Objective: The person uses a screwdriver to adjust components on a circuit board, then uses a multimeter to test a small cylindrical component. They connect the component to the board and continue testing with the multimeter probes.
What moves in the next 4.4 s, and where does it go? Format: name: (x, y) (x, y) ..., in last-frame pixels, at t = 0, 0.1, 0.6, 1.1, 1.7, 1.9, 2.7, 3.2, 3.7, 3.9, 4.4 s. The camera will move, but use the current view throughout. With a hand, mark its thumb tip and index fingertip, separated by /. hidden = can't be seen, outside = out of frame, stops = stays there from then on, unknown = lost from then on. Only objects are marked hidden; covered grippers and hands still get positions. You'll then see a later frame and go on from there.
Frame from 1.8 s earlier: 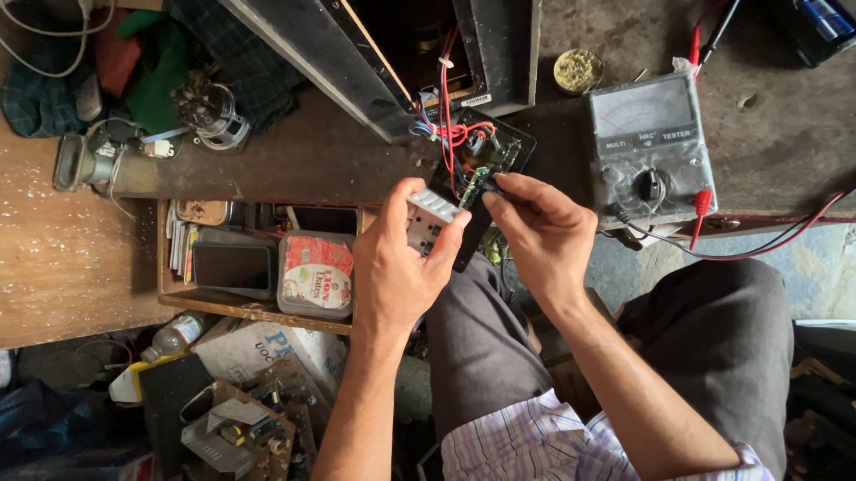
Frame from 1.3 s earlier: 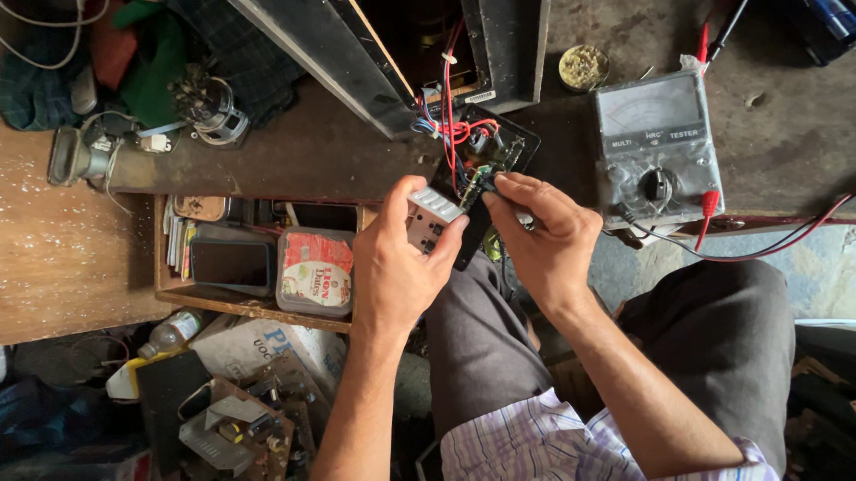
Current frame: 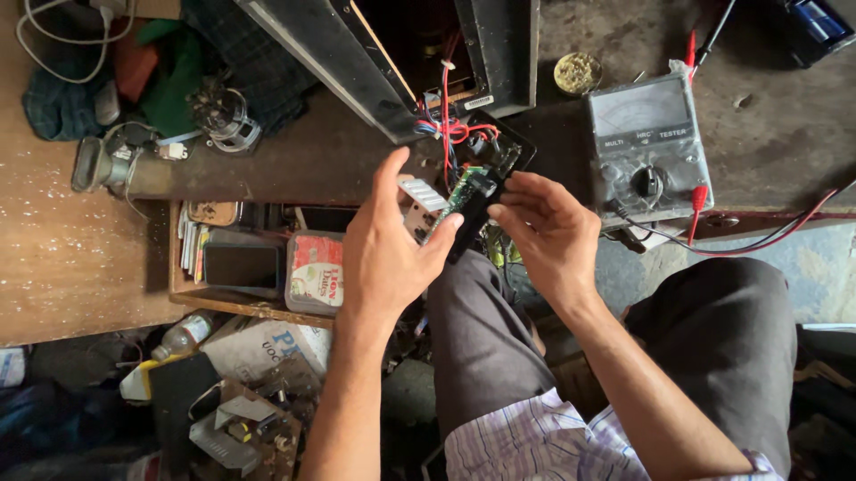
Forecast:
green circuit board with black panel and heat sink: (465, 190) (467, 187) (470, 185) (471, 185) (468, 180) (462, 184) (478, 192) (471, 207) (481, 204) (484, 203) (493, 200)
black cylindrical capacitor: (487, 187) (486, 187) (484, 181) (482, 186) (485, 190) (486, 192) (626, 300) (770, 327) (848, 144) (819, 128) (782, 129)
left hand: (455, 218)/(404, 153) (459, 221)/(421, 154) (466, 213)/(448, 167) (462, 208)/(454, 168) (456, 210)/(452, 168) (455, 206)/(448, 167) (468, 203)/(458, 166) (467, 204)/(453, 167) (478, 201)/(459, 166) (482, 200)/(461, 162) (493, 197)/(469, 166)
right hand: (494, 211)/(510, 175) (490, 211)/(506, 179) (482, 196)/(494, 174) (477, 199)/(492, 178) (467, 196)/(483, 181) (490, 206)/(495, 190) (648, 309)/(637, 290) (773, 345)/(770, 305) (824, 174)/outside (812, 166)/(835, 140) (766, 155)/(794, 141)

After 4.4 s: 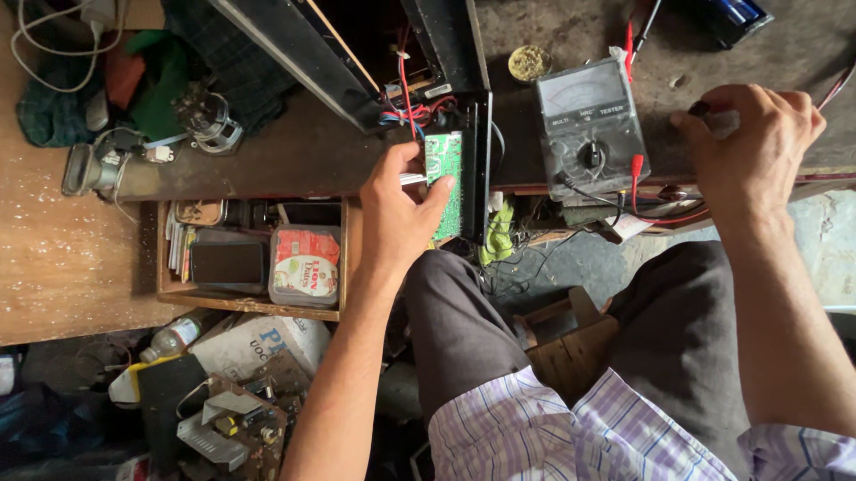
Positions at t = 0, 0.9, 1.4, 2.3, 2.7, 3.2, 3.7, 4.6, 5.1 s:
green circuit board with black panel and heat sink: (447, 182) (446, 179) (450, 180) (446, 187) (451, 196) (449, 200) (449, 203) (451, 206) (449, 211)
worn wooden drawer of spare parts: (669, 204) (669, 204) (677, 204) (697, 278) (684, 281) stops
perforated silver metal strip: hidden hidden hidden (686, 302) (686, 302) (686, 302) (686, 302) (686, 302) (636, 285)
red-handled screwdriver: hidden hidden hidden (593, 319) (593, 319) (593, 319) (593, 319) (593, 319) (593, 287)
looped white ribbon cable: hidden hidden hidden (696, 270) (696, 270) (696, 270) (696, 270) (696, 270) (722, 253)
left hand: (446, 179)/(423, 152) (447, 180)/(426, 149) (449, 181)/(429, 152) (444, 178)/(418, 152) (447, 178)/(425, 159) (443, 183)/(422, 164) (445, 183)/(420, 170) (443, 189)/(419, 173) (441, 186)/(409, 172)
right hand: (690, 135)/(711, 120) (753, 185)/(776, 181) (659, 218)/(676, 187) (694, 401)/(671, 382) (720, 370)/(713, 355) (735, 351)/(741, 343) (668, 345)/(670, 327) (661, 329)/(668, 321) (627, 291)/(635, 281)

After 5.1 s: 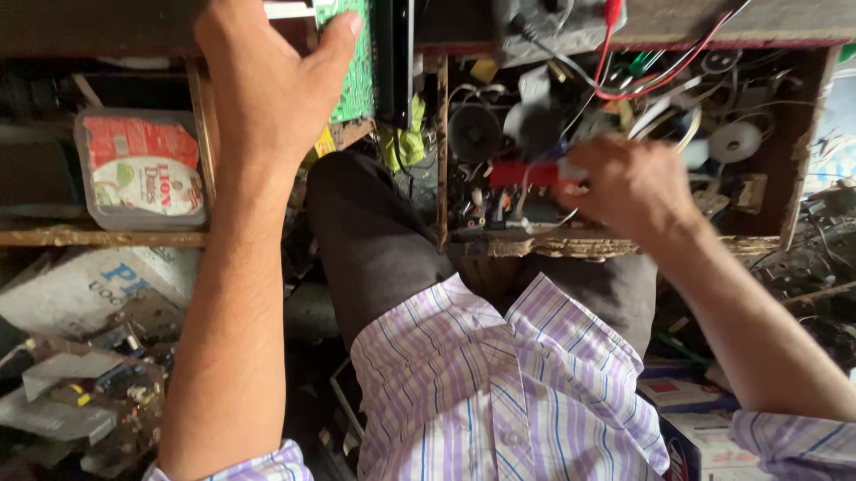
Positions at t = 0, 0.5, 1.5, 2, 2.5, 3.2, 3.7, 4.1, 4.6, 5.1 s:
green circuit board with black panel and heat sink: (364, 57) (363, 55) (369, 57) (366, 62) (371, 68) (370, 62) (362, 27) outside outside outside
small dark capacitor: hidden hidden hidden hidden hidden hidden hidden (415, 10) outside outside
perforated silver metal strip: (575, 168) (611, 137) (662, 148) stops
red-handled screwdriver: (530, 174) (531, 138) (537, 148) (537, 148) (537, 148) (537, 148) (537, 148) (537, 148) (537, 148) hidden
small round black speaker: (473, 132) (473, 132) (473, 132) (481, 171) (541, 210) (541, 210) (541, 210) (541, 210) (541, 210) hidden
small round black speaker: (532, 126) (562, 89) hidden hidden hidden hidden hidden hidden hidden hidden
looped white ribbon cable: (669, 123) (713, 75) (678, 104) stops
left hand: (348, 13)/outside (341, 16)/outside (356, 19)/outside (355, 16)/(315, 6) (352, 15)/(315, 14) (358, 29)/(322, 5) (360, 19)/outside (360, 21)/outside (365, 22)/outside (367, 21)/outside
right hand: (563, 177)/(572, 165) (572, 146)/(610, 126) (589, 163)/(593, 153) (490, 203)/(496, 176) (574, 158)/(578, 143) (466, 228)/(467, 214) (468, 164)/(465, 152) (434, 24)/outside (417, 1)/outside outside

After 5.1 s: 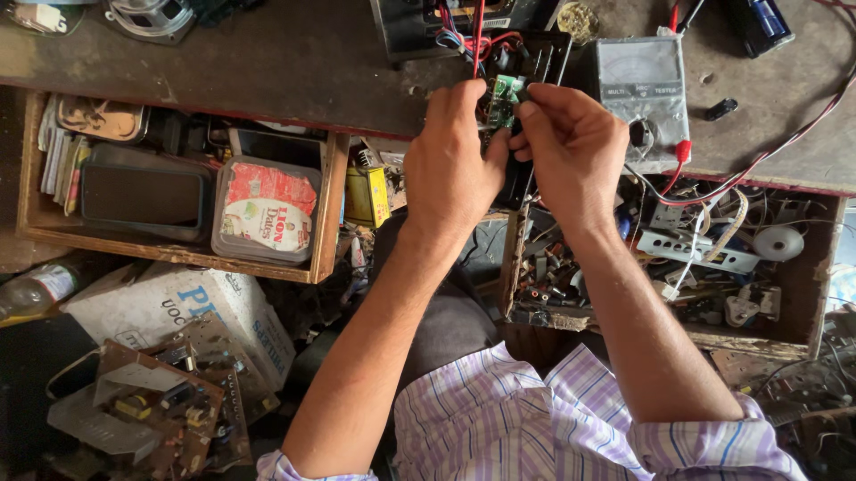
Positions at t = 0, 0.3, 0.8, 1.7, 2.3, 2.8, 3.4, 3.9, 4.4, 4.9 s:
small dark capacitor: (522, 96) (520, 93) (519, 91) (515, 89) (513, 91) (515, 103) (511, 100) (512, 98) (506, 101) (504, 92)

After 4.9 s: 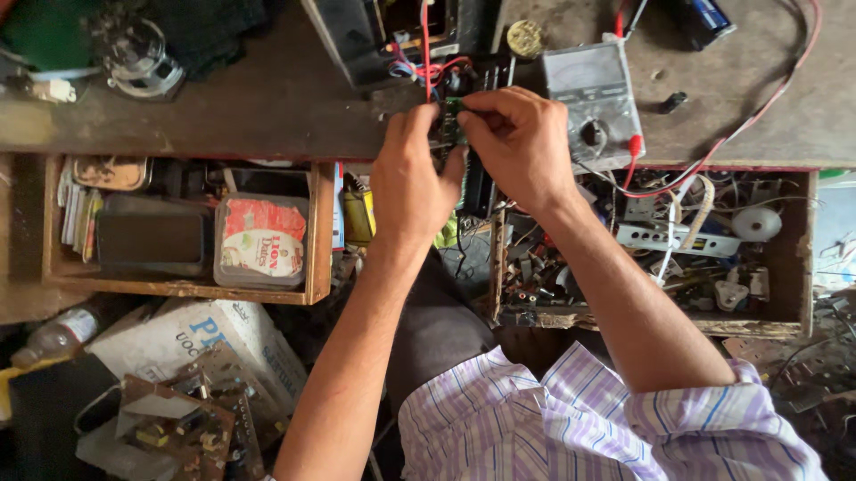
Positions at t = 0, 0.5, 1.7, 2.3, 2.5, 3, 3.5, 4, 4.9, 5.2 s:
green circuit board with black panel and heat sink: (455, 128) (471, 139) (428, 151) (357, 129) (356, 130) (380, 121) (384, 119) (374, 125) (390, 145) (388, 141)
black cylindrical capacitor: (673, 102) (673, 102) (729, 99) (645, 251) (649, 250) (652, 250) (655, 256) (575, 240) hidden hidden
small dark capacitor: (457, 107) (572, 223) hidden hidden hidden hidden hidden hidden hidden hidden
left hand: (461, 148)/(436, 106) (470, 138)/(445, 104) (400, 196)/(453, 196) (297, 115)/(327, 118) (317, 102)/(329, 100) (358, 130)/(356, 123) (366, 140)/(374, 122) (372, 146)/(373, 132) (390, 175)/(386, 147) (390, 168)/(374, 125)
right hand: (467, 116)/(466, 102) (580, 240)/(583, 215) (727, 103)/(730, 89) (648, 260)/(662, 240) (649, 256)/(663, 236) (650, 254)/(664, 239) (654, 258)/(669, 245) (576, 257)/(577, 231) (474, 162)/(465, 150) (474, 200)/(467, 190)

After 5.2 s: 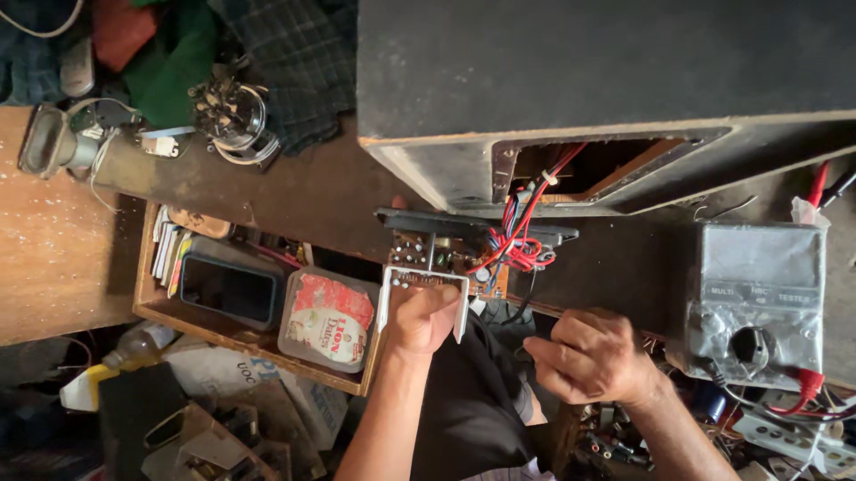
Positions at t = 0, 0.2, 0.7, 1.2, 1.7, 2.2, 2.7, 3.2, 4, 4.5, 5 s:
green circuit board with black panel and heat sink: (452, 258) (450, 258) (435, 253) (453, 274) (449, 316) (453, 306) (449, 314) (450, 308) (456, 317) stops
black cylindrical capacitor: hidden hidden (529, 330) (529, 356) (582, 316) (565, 318) (564, 322) (572, 319) stops
left hand: (448, 292)/(440, 234) (443, 294)/(423, 223) (428, 292)/(425, 258) (455, 310)/(438, 278) (437, 346)/(420, 324) (436, 336)/(393, 366) (430, 343)/(400, 368) (439, 344)/(410, 339) (447, 356)/(426, 348) (435, 354)/(413, 366) (442, 359)/(414, 364)
right hand: (538, 350)/(532, 345) (536, 343)/(529, 336) (523, 338)/(525, 277) (514, 364)/(513, 292) (564, 331)/(567, 289) (549, 319)/(545, 298) (546, 319)/(547, 304) (551, 314)/(555, 301) stops

